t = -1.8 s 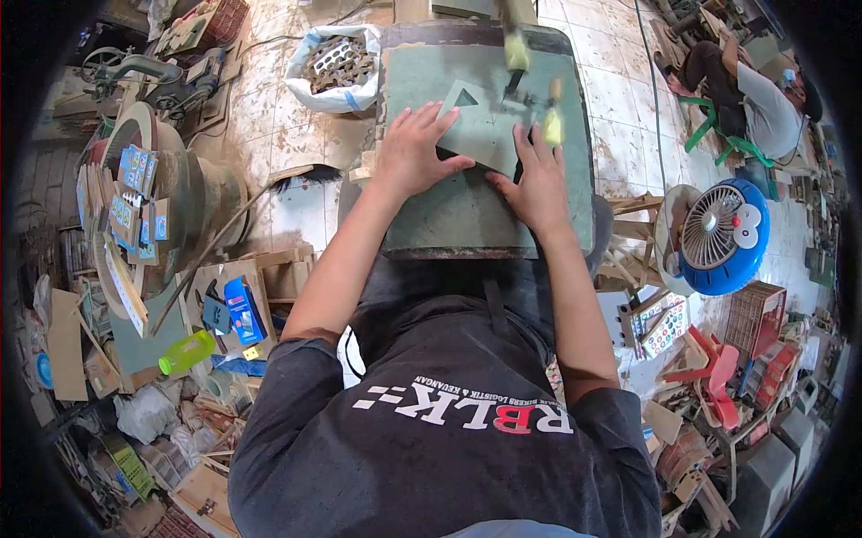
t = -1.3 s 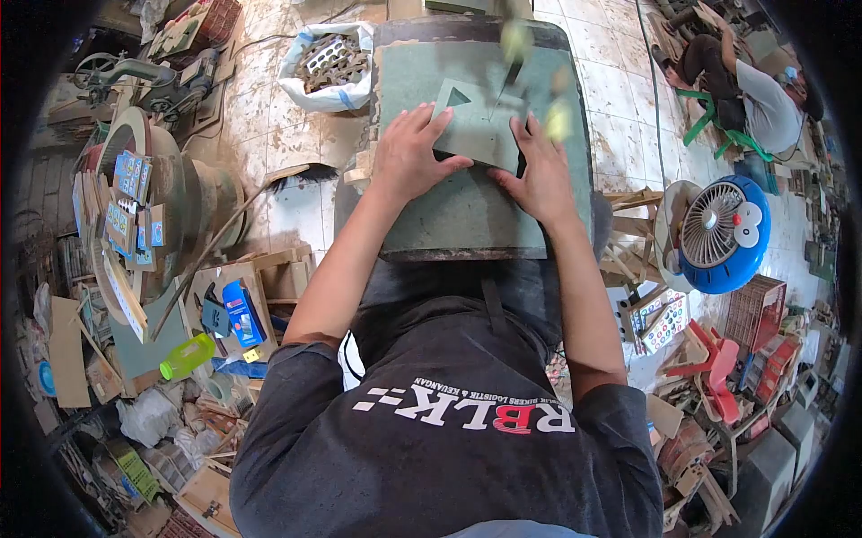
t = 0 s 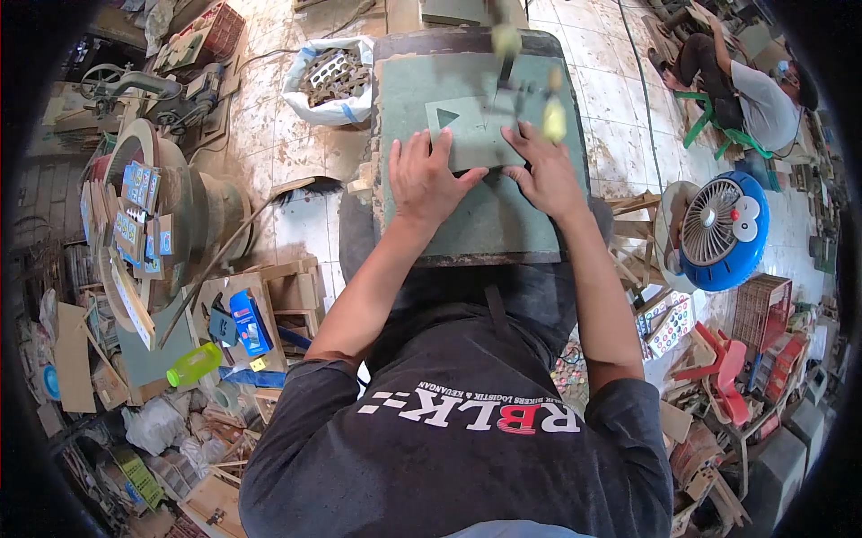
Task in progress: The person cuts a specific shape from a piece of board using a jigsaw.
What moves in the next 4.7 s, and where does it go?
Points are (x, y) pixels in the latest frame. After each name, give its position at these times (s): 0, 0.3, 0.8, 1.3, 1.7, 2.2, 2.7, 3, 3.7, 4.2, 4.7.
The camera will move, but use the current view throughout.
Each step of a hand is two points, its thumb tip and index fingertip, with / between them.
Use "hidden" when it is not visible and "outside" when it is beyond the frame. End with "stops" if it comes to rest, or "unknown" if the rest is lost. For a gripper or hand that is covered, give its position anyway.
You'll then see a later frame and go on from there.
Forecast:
left hand: (479, 173)/(447, 129) (443, 178)/(444, 125) (449, 186)/(453, 130) (455, 189)/(451, 131) (460, 191)/(451, 135) (471, 193)/(452, 136) (460, 186)/(456, 139) (465, 185)/(456, 141) (458, 178)/(452, 135) (458, 178)/(457, 135) (468, 180)/(458, 137)
right hand: (505, 173)/(506, 127) (503, 175)/(508, 129) (506, 166)/(509, 122) (508, 160)/(506, 121) (505, 164)/(509, 126) (506, 157)/(503, 119) (506, 167)/(507, 128) (507, 162)/(504, 123) (492, 194)/(509, 134) (496, 188)/(507, 126) (504, 186)/(504, 121)

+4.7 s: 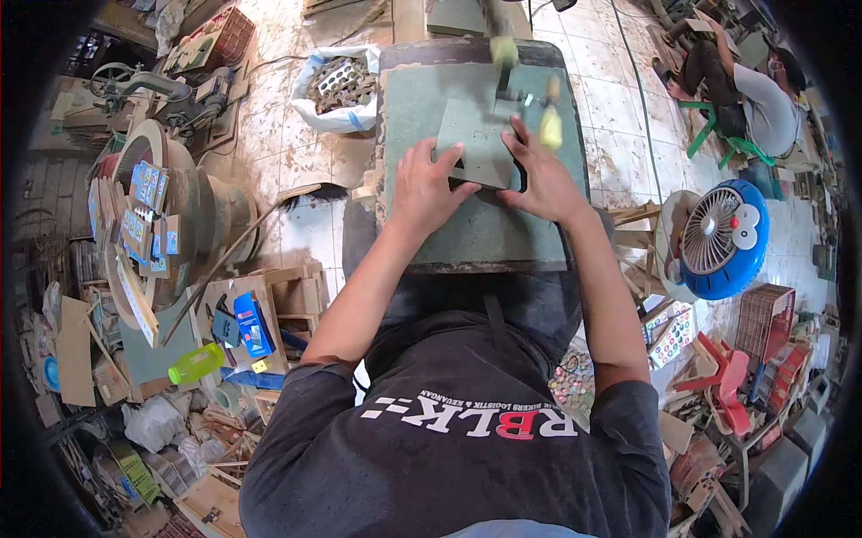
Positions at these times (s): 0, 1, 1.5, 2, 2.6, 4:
left hand: (469, 189)/(460, 147) (468, 188)/(458, 145) (475, 189)/(459, 149) (456, 202)/(460, 148) (467, 202)/(459, 150) (463, 184)/(461, 143)
right hand: (504, 195)/(505, 131) (505, 187)/(508, 136) (511, 184)/(506, 142) (511, 182)/(511, 140) (516, 173)/(509, 132) (515, 169)/(511, 126)

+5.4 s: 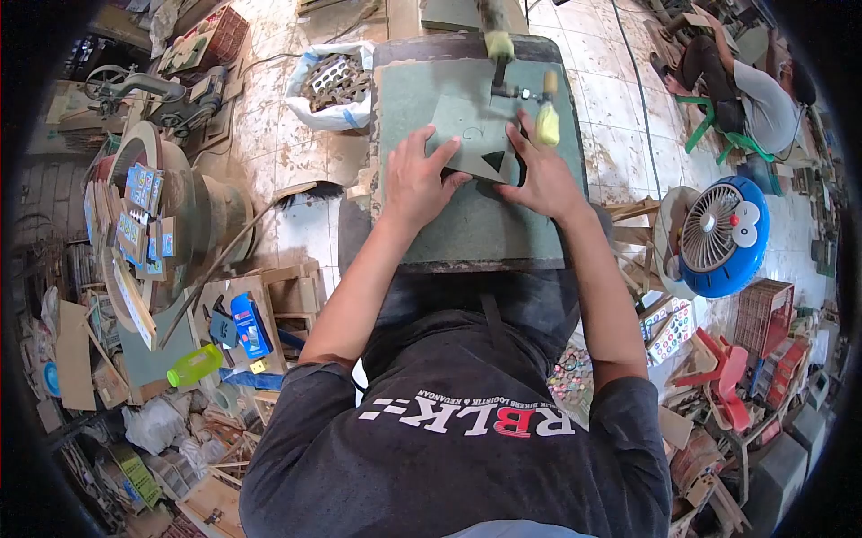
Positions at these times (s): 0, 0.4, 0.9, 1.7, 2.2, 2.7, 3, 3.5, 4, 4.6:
left hand: (461, 178)/(458, 141) (465, 179)/(458, 142) (455, 179)/(457, 143) (466, 183)/(460, 148) (449, 193)/(461, 144) (458, 196)/(462, 146) (462, 199)/(461, 147) (461, 195)/(461, 144) (469, 194)/(463, 145) (457, 181)/(464, 138)
right hand: (501, 191)/(510, 128) (504, 188)/(511, 133) (499, 182)/(511, 128) (509, 174)/(507, 127) (507, 170)/(507, 125) (509, 164)/(504, 123) (507, 172)/(505, 133) (507, 165)/(505, 129) (507, 159)/(502, 120) (488, 197)/(511, 137)

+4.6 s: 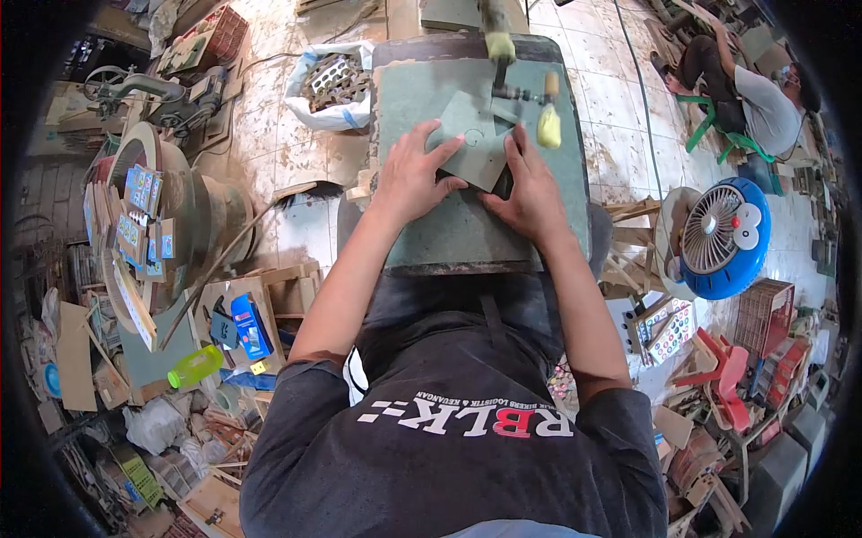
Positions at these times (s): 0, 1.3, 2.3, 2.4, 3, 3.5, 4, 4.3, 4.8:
left hand: (457, 183)/(464, 139) (457, 184)/(464, 143) (451, 188)/(461, 144) (450, 194)/(465, 148) (468, 202)/(467, 150) (475, 201)/(469, 148) (452, 183)/(471, 140) (456, 186)/(472, 142) (465, 188)/(473, 144)
right hand: (489, 198)/(511, 138) (497, 189)/(508, 134) (503, 183)/(508, 137) (505, 181)/(508, 134) (509, 171)/(502, 128) (499, 198)/(511, 142) (479, 196)/(512, 130) (486, 198)/(513, 128) (493, 196)/(512, 124)

